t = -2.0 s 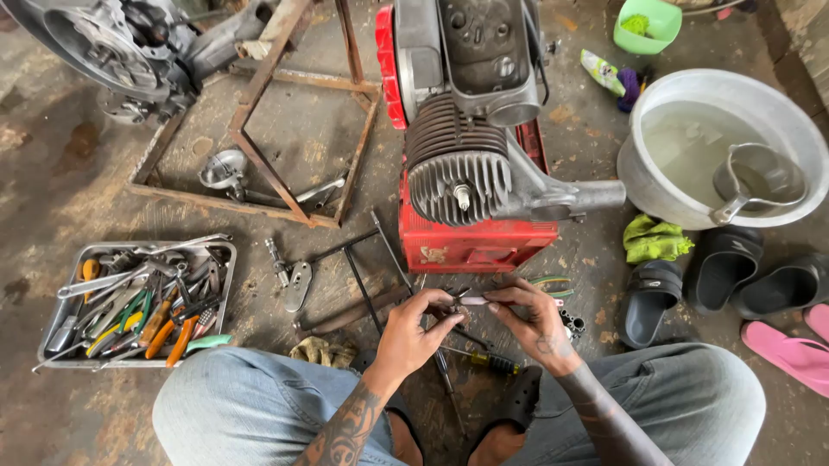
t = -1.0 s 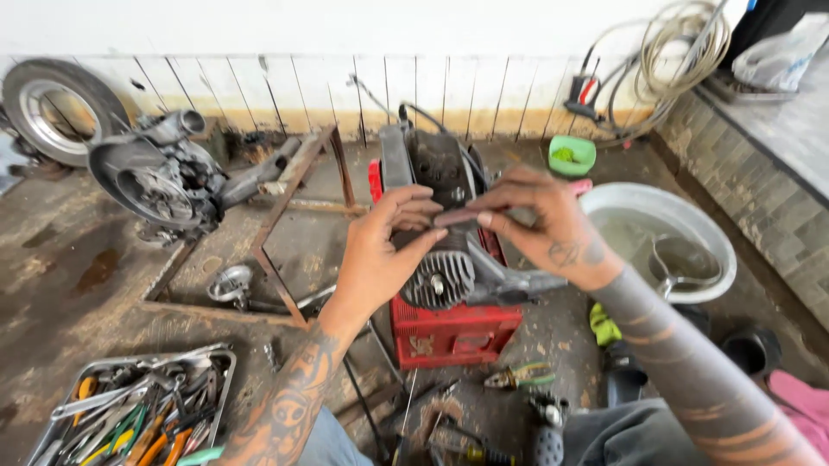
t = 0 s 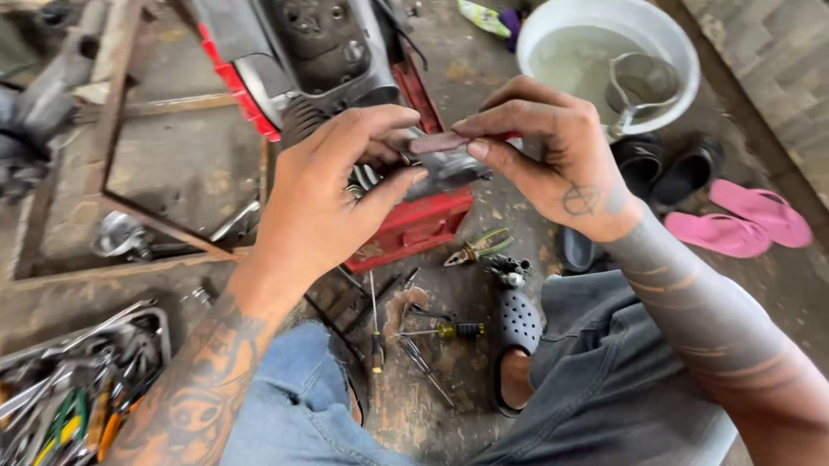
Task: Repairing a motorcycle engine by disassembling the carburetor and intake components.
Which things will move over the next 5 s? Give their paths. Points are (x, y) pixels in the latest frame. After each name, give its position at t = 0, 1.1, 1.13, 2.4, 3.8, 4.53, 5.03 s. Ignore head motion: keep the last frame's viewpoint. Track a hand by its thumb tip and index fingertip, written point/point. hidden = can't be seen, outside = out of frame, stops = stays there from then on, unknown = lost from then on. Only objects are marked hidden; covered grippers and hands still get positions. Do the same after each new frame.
pink-handled small brush: (473, 138) (417, 92) (413, 100) (447, 102) (470, 95) (476, 100) (478, 84)
small metal screw: (408, 153) (363, 109) (360, 116) hidden (394, 150) (396, 149) (396, 163)
left hand: (413, 182)/(411, 114) (362, 139)/(344, 80) (362, 141)/(346, 82) (378, 165)/(384, 123) (391, 170)/(397, 133) (378, 146)/(390, 142) (382, 147)/(397, 144)
right hand: (476, 148)/(463, 134) (436, 116)/(419, 96) (433, 118)/(413, 100) (435, 139)/(423, 124) (456, 130)/(443, 115) (459, 137)/(447, 122) (459, 131)/(448, 113)

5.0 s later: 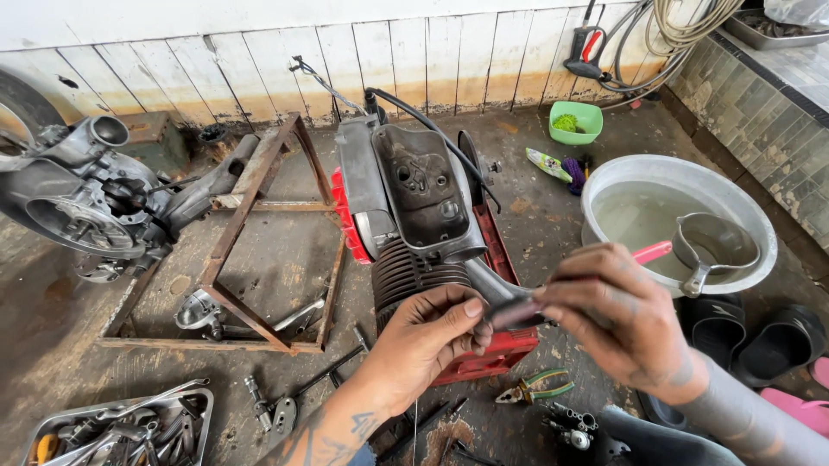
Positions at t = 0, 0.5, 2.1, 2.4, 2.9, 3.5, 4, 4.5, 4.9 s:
pink-handled small brush: (576, 285) (594, 276) outside outside outside hidden hidden hidden hidden
small metal screw: (483, 324) (491, 321) (424, 370) (420, 356) (428, 283) (414, 178) (408, 160) (406, 164) hidden
left hand: (473, 309)/(485, 305) (475, 329)/(487, 316) (413, 375)/(425, 368) (410, 363)/(417, 347) (409, 290)/(420, 280) (408, 247)/(400, 214) (408, 233)/(416, 224) (404, 225)/(410, 222) (407, 235)/(407, 223)
right hand: (549, 310)/(541, 295) (565, 304)/(556, 286) outside (452, 432)/(444, 411) (444, 293)/(437, 271) (428, 180)/(425, 171) (418, 164)/(418, 156) (413, 161)/(418, 155) (419, 164)/(418, 162)

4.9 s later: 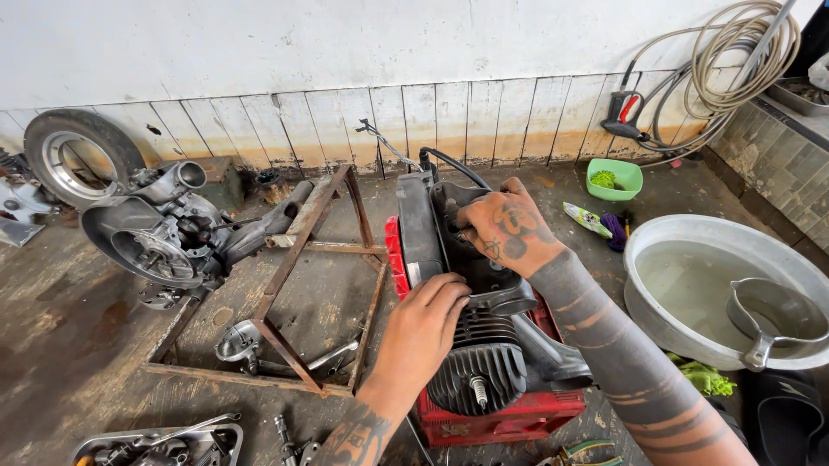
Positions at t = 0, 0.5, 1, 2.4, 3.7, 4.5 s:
left hand: (463, 303)/(464, 292) (461, 302)/(466, 293) (461, 303)/(464, 292) (463, 297)/(468, 295) (467, 315)/(469, 302) (394, 384)/(391, 357)
right hand: (472, 231)/(472, 229) (475, 236)/(479, 235) (474, 227)/(480, 237) (471, 239)/(467, 234) (546, 213)/(558, 212) outside

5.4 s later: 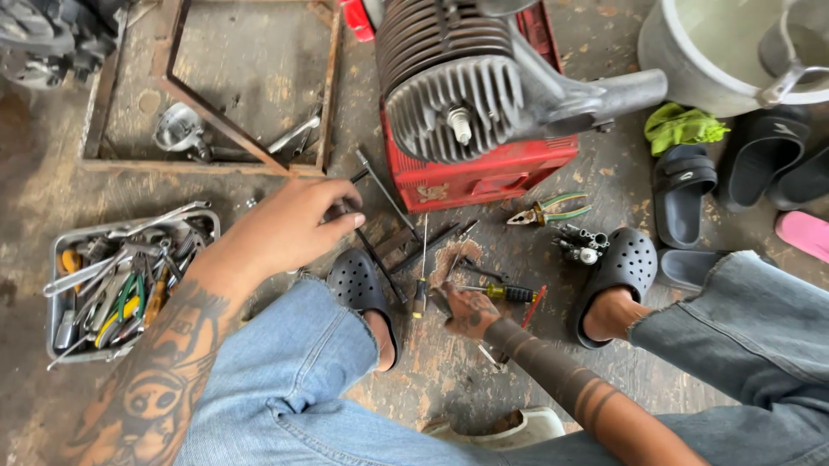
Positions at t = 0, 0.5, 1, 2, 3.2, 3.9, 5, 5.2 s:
large dark-handled screwdriver: (460, 320) (395, 237) hidden outside hidden hidden outside outside
left hand: (351, 223)/(354, 205) (326, 165)/(330, 140) (406, 39)/outside outside outside outside outside outside
right hand: (442, 324)/(443, 283) (421, 269)/(393, 211) unknown

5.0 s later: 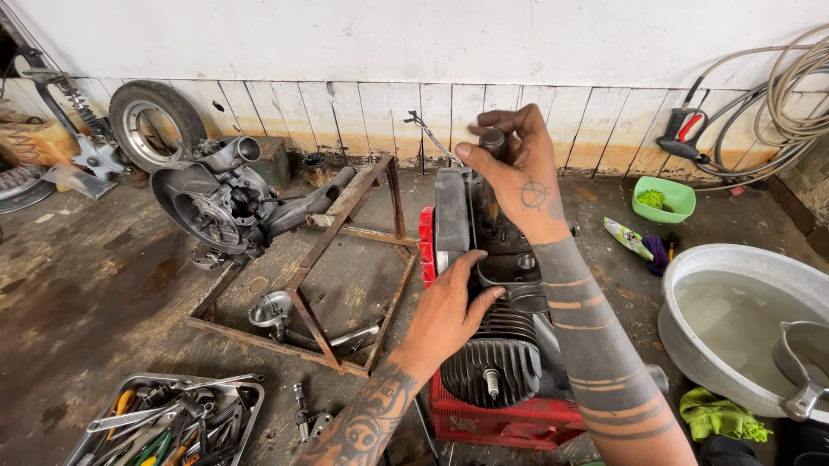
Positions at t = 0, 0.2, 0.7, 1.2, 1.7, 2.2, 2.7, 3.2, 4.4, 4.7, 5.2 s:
large dark-handled screwdriver: (491, 166) (488, 169) (490, 175) (494, 173) (488, 174) (485, 175) (483, 178) (487, 188) (481, 189) (475, 193) (477, 198)
left hand: (498, 291)/(481, 254) (497, 291)/(480, 255) (498, 290)/(481, 255) (498, 291)/(481, 255) (498, 291)/(481, 255) (498, 289)/(482, 254) (500, 290)/(483, 254) (502, 292)/(480, 252) (457, 257)/(444, 221) stops
right hand: (462, 144)/(493, 128) (469, 142)/(478, 120) (482, 132)/(478, 119) (501, 124)/(478, 117) (492, 131)/(471, 124) (477, 136)/(478, 126) (484, 134)/(461, 136) (482, 137)/(469, 142) (472, 137)/(483, 161) (460, 141)/(469, 166) (467, 135)/(471, 168)

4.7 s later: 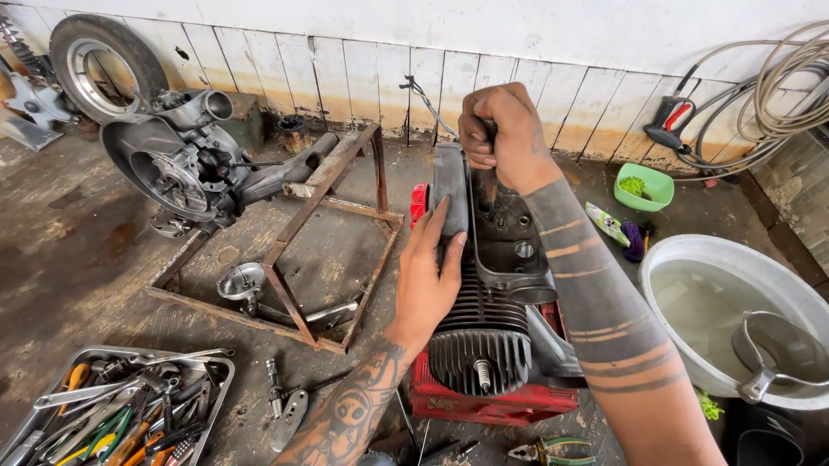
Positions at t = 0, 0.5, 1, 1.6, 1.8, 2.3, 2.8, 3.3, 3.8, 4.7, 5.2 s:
large dark-handled screwdriver: (490, 168) (494, 173) (480, 176) (701, 336) (675, 329) (673, 331) (639, 417) outside outside outside outside
left hand: (463, 238)/(447, 198) (458, 238)/(449, 204) (459, 236)/(450, 202) (479, 276)/(458, 232) (487, 307)/(489, 269) (478, 295)/(484, 262) (453, 343)/(467, 289) (438, 395)/(452, 333) (420, 408)/(428, 333) outside/(415, 460) outside/(397, 457)
right hand: (478, 107)/(486, 137) (486, 101)/(489, 139) (454, 109)/(455, 141) (541, 318)/(549, 264) (542, 296)/(541, 268) (543, 292)/(536, 264) (626, 427)/(623, 376) outside outside outside outside

